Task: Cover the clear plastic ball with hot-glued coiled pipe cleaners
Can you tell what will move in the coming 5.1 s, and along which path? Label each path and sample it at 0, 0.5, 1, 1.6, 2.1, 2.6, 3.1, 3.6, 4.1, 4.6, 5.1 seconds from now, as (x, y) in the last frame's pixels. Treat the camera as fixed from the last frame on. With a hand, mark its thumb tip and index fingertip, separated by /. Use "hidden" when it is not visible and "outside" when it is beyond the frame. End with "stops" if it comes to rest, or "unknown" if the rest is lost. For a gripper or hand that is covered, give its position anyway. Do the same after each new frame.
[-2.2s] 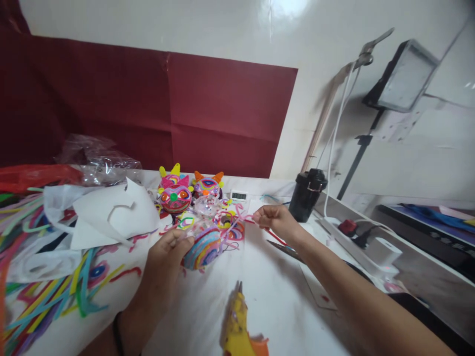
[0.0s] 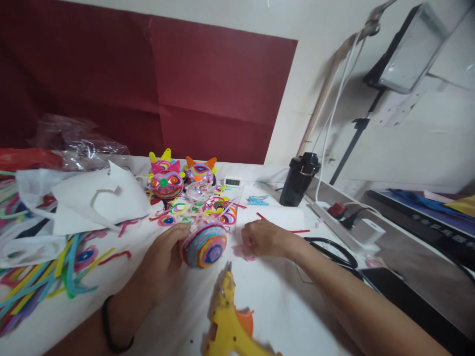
pink pipe cleaner: (243, 251) (242, 234) (242, 216) (251, 208) (252, 190) (238, 209) (236, 202) (238, 193) (244, 193) (252, 191) (253, 195)
right hand: (242, 253)/(251, 255) (255, 241)/(253, 245) (251, 225)/(251, 231) (254, 218)/(258, 224) (262, 198)/(256, 207) (256, 200)/(256, 209) (266, 194)/(266, 202) (272, 187)/(269, 192) (267, 193)/(266, 198) (268, 196)/(265, 202) (266, 202)/(269, 214)

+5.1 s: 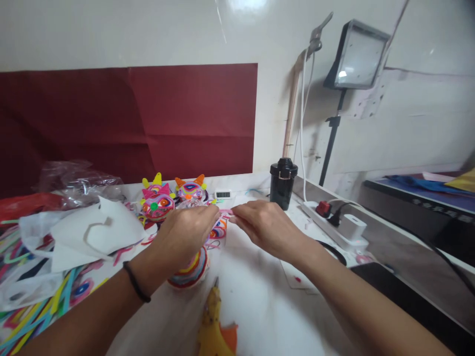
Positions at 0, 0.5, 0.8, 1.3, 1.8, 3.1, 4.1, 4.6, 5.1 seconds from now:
plastic ball covered in rainbow coils: (189, 267) (189, 267) (189, 267) (189, 267) hidden (193, 241) (175, 240) (167, 237) (173, 241)
pink pipe cleaner: (225, 212) (213, 222) (222, 217) (237, 217) (217, 254) hidden (224, 248) hidden hidden
left hand: (213, 216)/(210, 225) (204, 224)/(204, 230) (207, 228)/(203, 242) (209, 220)/(206, 217) unknown
right hand: (235, 217)/(241, 227) (226, 224)/(229, 233) (234, 216)/(237, 227) (242, 213)/(243, 222) (217, 251)/(221, 248) (208, 251)/(210, 218) (244, 244)/(233, 247) (210, 252)/(208, 244) (228, 242)/(227, 242)

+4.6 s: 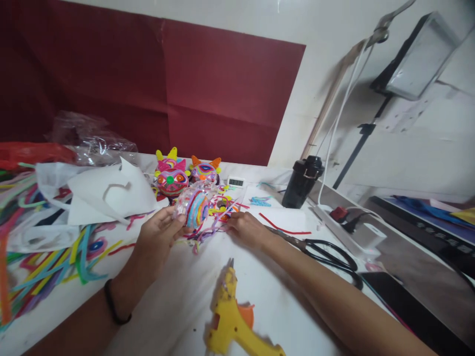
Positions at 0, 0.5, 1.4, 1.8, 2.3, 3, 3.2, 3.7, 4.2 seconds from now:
plastic ball covered in rainbow coils: (193, 209) (198, 214) (207, 224) (215, 227) (214, 232) (212, 242) stops
yellow hot glue gun: (227, 316) (227, 316) (233, 315) (270, 281) (273, 267) (275, 251) (278, 250) (272, 254) (269, 255)
left hand: (191, 216)/(187, 213) (195, 219)/(191, 217) (205, 233)/(203, 221) (207, 236)/(207, 226) (205, 240)/(210, 229) stops
right hand: (223, 232)/(221, 224) (244, 226)/(242, 227) (253, 343)/(235, 305) (286, 303)/(275, 265) unknown

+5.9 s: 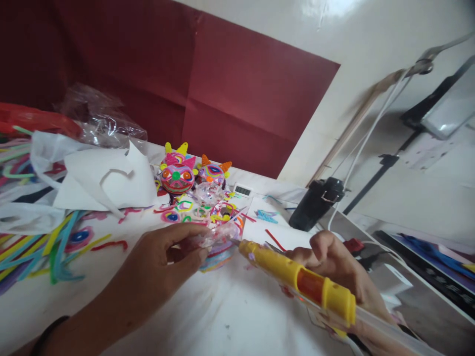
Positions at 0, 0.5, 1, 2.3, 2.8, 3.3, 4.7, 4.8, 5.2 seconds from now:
plastic ball covered in rainbow coils: (217, 247) (218, 246) (219, 247) (210, 231) (208, 229) (207, 228) (213, 245) stops
pink pipe cleaner: hidden hidden hidden (280, 257) (280, 257) (252, 259) (224, 242) stops
yellow hot glue gun: (301, 279) (299, 274) (301, 287) (253, 305) (235, 348) (230, 340) stops
left hand: (206, 246)/(210, 235) (206, 246)/(208, 237) (209, 245)/(209, 238) (202, 228)/(203, 224) unknown
right hand: (347, 325)/(322, 264) (335, 303)/(321, 262) (345, 317)/(327, 270) outside/(279, 307) outside/(242, 353) (254, 260)/(251, 265) (236, 250)/(223, 255) stops

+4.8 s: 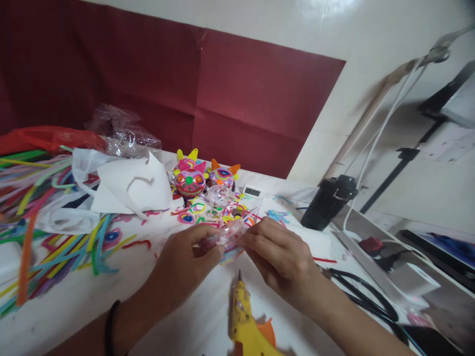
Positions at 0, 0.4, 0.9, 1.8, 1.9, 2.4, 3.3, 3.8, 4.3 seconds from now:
pink pipe cleaner: (239, 235) (239, 237) (238, 236) (242, 236) (242, 236) (243, 241) (252, 235) (255, 235) (265, 236)
left hand: (219, 246)/(221, 249) (220, 246)/(222, 248) (223, 245)/(221, 251) (219, 242)/(215, 251) (218, 242)/(215, 250) (218, 244)/(216, 250) (220, 239)/(217, 241) (223, 237)/(217, 240) (225, 242)/(218, 244)
right hand: (250, 245)/(237, 250) (247, 244)/(238, 247) (248, 246)/(235, 252) (247, 240)/(242, 248) (246, 240)/(241, 247) (245, 243)/(244, 252) (248, 235)/(250, 237) (248, 235)/(252, 233) (248, 240)/(259, 236)

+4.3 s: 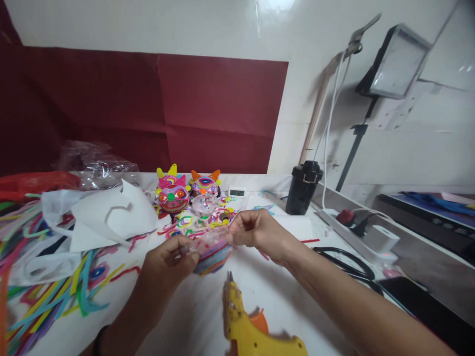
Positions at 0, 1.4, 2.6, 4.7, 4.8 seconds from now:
plastic ball covered in rainbow coils: (212, 250) (215, 262) (222, 265) (231, 227) (235, 223)
pink pipe cleaner: (228, 238) (229, 244) (234, 248) (254, 224) (257, 221)
left hand: (202, 251)/(197, 255) (204, 258)/(198, 265) (211, 261)/(209, 268) (216, 215)/(219, 210) (222, 211)/(227, 206)
right hand: (221, 244)/(233, 237) (229, 251)/(234, 243) (238, 252)/(239, 245) (232, 197)/(229, 200) (237, 193)/(230, 196)

